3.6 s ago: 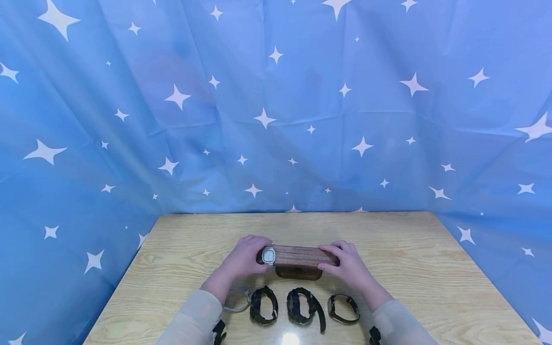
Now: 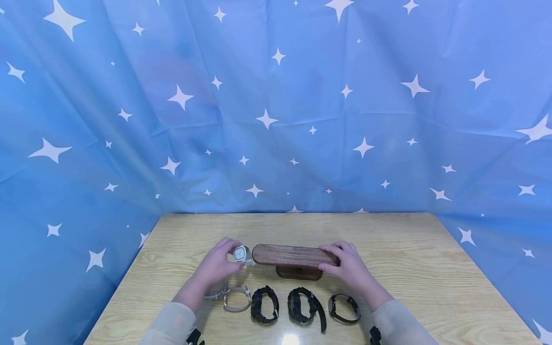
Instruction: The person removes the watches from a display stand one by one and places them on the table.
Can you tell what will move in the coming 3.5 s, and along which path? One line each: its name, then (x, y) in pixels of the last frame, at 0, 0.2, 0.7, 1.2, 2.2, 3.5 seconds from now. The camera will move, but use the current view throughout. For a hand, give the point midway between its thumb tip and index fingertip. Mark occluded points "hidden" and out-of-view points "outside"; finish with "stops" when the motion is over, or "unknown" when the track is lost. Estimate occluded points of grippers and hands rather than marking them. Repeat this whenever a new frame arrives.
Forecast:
white digital watch: (241, 254) (238, 253) (226, 256) (214, 259) (198, 269) hidden
left hand: (249, 255) (245, 254) (233, 256) (221, 260) (200, 271) unknown

